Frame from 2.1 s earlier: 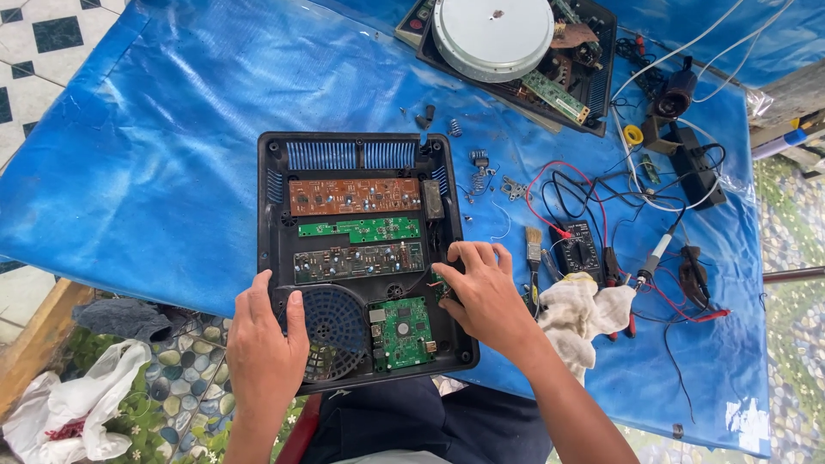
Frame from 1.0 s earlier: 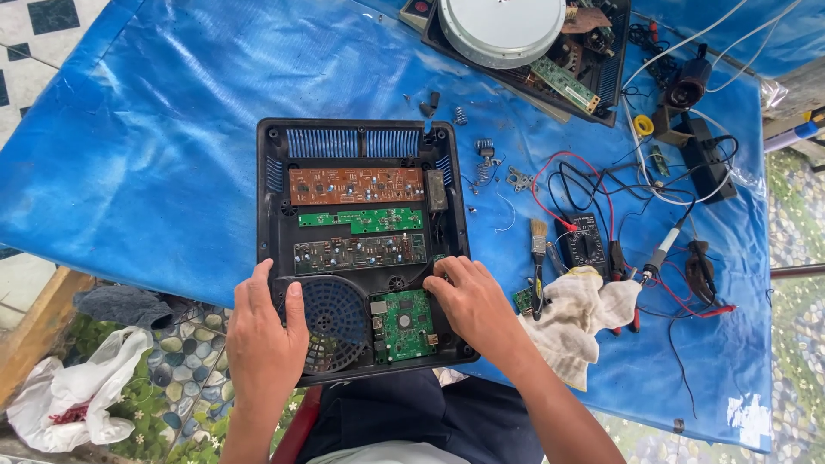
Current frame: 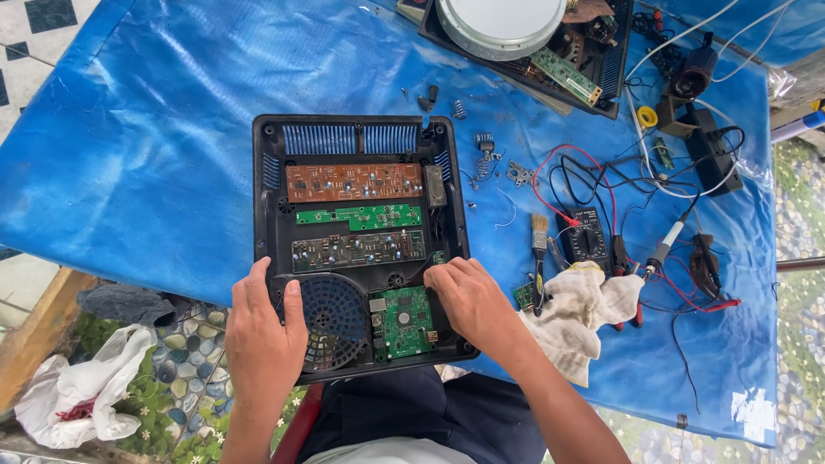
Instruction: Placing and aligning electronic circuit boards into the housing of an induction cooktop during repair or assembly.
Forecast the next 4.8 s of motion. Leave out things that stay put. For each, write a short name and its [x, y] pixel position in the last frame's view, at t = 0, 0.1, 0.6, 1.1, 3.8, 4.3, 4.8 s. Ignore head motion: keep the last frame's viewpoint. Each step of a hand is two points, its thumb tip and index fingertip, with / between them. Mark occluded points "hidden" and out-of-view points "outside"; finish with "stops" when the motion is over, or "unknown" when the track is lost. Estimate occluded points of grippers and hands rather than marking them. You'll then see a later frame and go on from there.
small rectangular green circuit board: [526, 296] [526, 296] [526, 296] hidden [552, 317] [486, 322] [457, 327]
white cloth work glove: [579, 314] [579, 314] [579, 314] [579, 314] [608, 312] [587, 320] [587, 320]
right hand: [443, 281]/[433, 287] [441, 281]/[436, 290] [436, 291]/[431, 291] [456, 287]/[449, 276] [536, 322]/[552, 299] [484, 336]/[487, 306] [450, 340]/[447, 312]

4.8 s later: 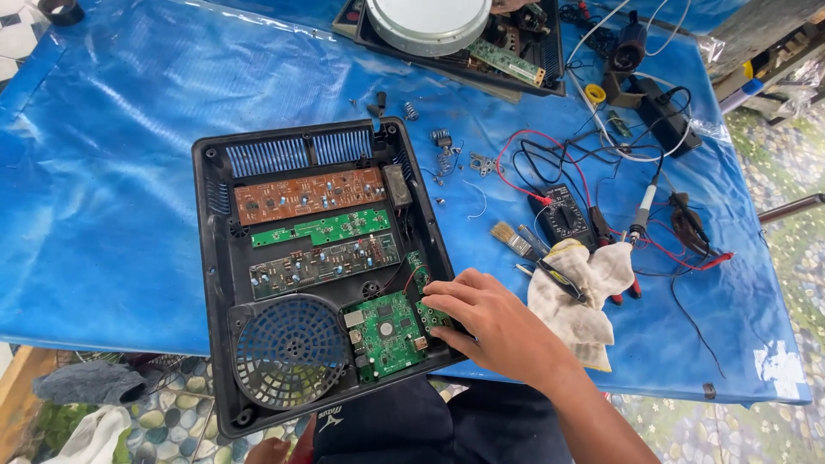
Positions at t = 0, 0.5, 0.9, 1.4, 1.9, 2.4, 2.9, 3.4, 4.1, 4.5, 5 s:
left hand: [292, 438]/[290, 451] [288, 439]/[287, 451] [287, 438]/[285, 452] [284, 441]/[283, 457] [285, 438]/[285, 455] [287, 438]/[284, 448] [288, 437]/[283, 447] [289, 437]/[284, 447] [289, 437]/[284, 448] [285, 436]/[282, 447] [291, 434]/[291, 429]
right hand: [432, 334]/[423, 304] [426, 331]/[426, 325] [426, 319]/[429, 325] [424, 317]/[431, 326] [447, 302]/[434, 290] [455, 316]/[445, 302] [428, 321]/[437, 325] [429, 315]/[437, 324] [477, 293]/[461, 276] [507, 294]/[497, 276] [447, 314]/[431, 297]

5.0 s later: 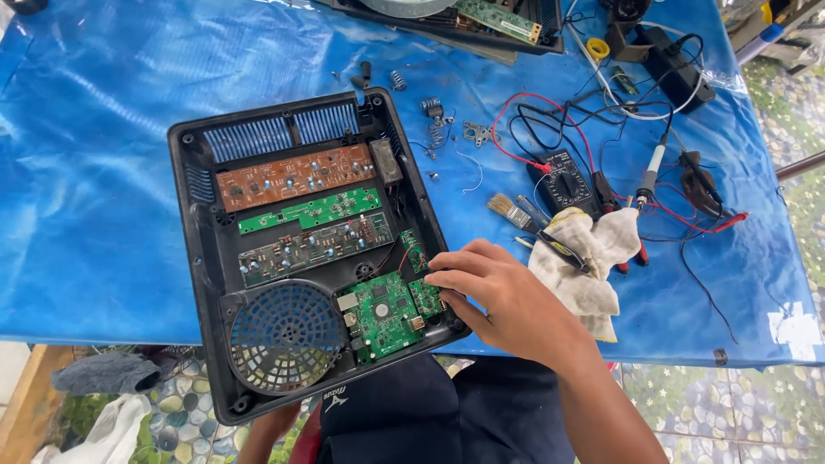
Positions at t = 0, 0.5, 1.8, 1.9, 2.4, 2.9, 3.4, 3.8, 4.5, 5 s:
small rectangular green circuit board: [427, 296] [419, 301] [426, 323] [427, 324] [422, 312] stops
left hand: [305, 418]/[304, 412] [316, 402]/[315, 407] [309, 414]/[301, 423] [309, 412]/[300, 423] [308, 414]/[300, 426] stops
right hand: [442, 299]/[424, 283] [434, 314]/[418, 284] [403, 333]/[419, 323] [408, 335]/[411, 312] [425, 333]/[404, 294] [428, 328]/[407, 291] [432, 323]/[408, 292] [435, 321]/[408, 294] [433, 318]/[409, 289] [416, 289]/[409, 291]

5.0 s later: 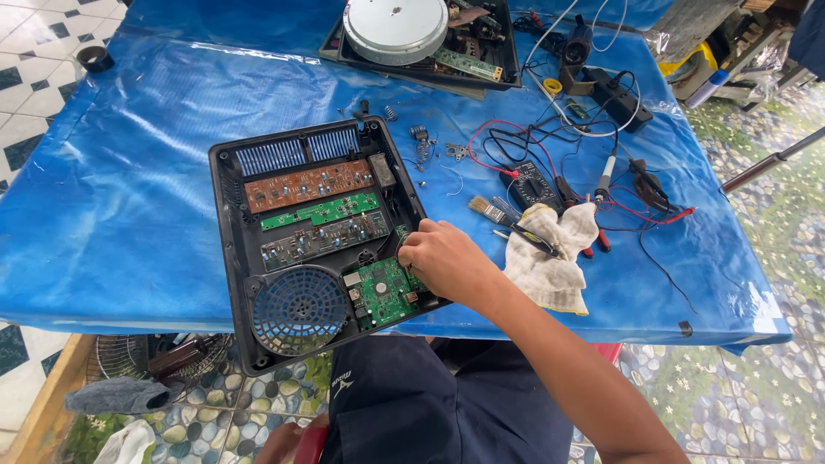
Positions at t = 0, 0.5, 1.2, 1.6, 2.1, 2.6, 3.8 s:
right hand: [412, 264]/[407, 266] [411, 256]/[403, 257] [421, 261]/[447, 279] [415, 260]/[446, 278] [419, 258]/[425, 263] [419, 287]/[411, 262] [426, 283]/[412, 264]

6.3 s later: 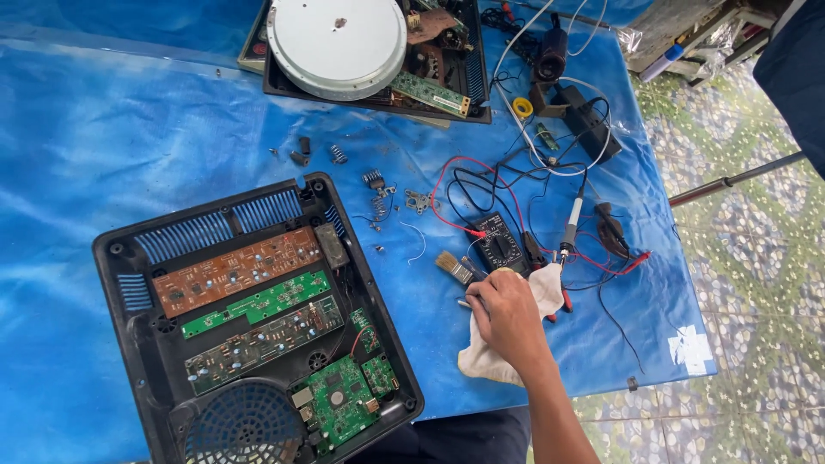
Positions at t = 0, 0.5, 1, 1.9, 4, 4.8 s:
short thin wire: hidden [497, 302] [428, 395] hidden hidden hidden
right hand: [469, 294]/[469, 296] [512, 300]/[506, 301] [440, 384]/[435, 384] [452, 428]/[447, 427] [528, 298]/[517, 277] [462, 440]/[455, 437]

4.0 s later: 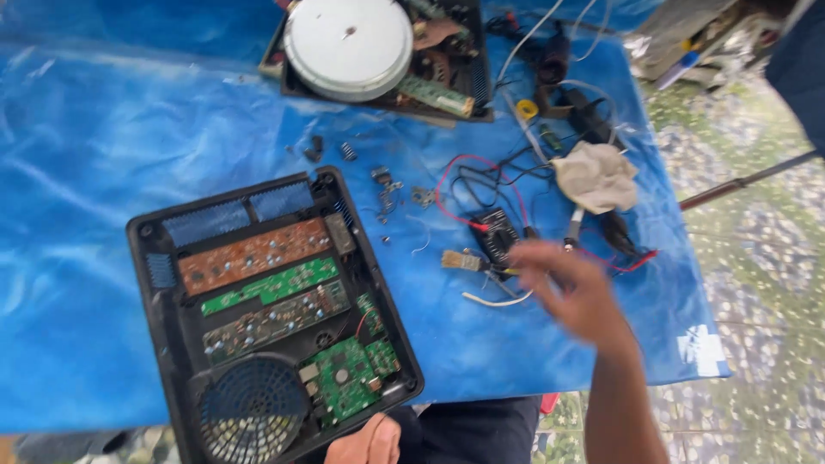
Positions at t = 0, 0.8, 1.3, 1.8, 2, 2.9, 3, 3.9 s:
short thin wire: hidden hidden [399, 426] [381, 413] [379, 415] [384, 379] [380, 389] [392, 402]
left hand: [390, 431]/[395, 433] [367, 424]/outside [398, 431]/[407, 423] [358, 426]/[369, 445] [337, 417]/[354, 436] [350, 384]/[374, 399] [348, 383]/[373, 395] [364, 399]/[388, 405]
right hand: [522, 277]/[512, 257] [454, 404]/[447, 400] [408, 437]/[397, 421] [416, 413]/[413, 406] [422, 402]/[420, 392] [390, 417]/[391, 410] [385, 422]/[384, 403] [411, 403]/[409, 405]

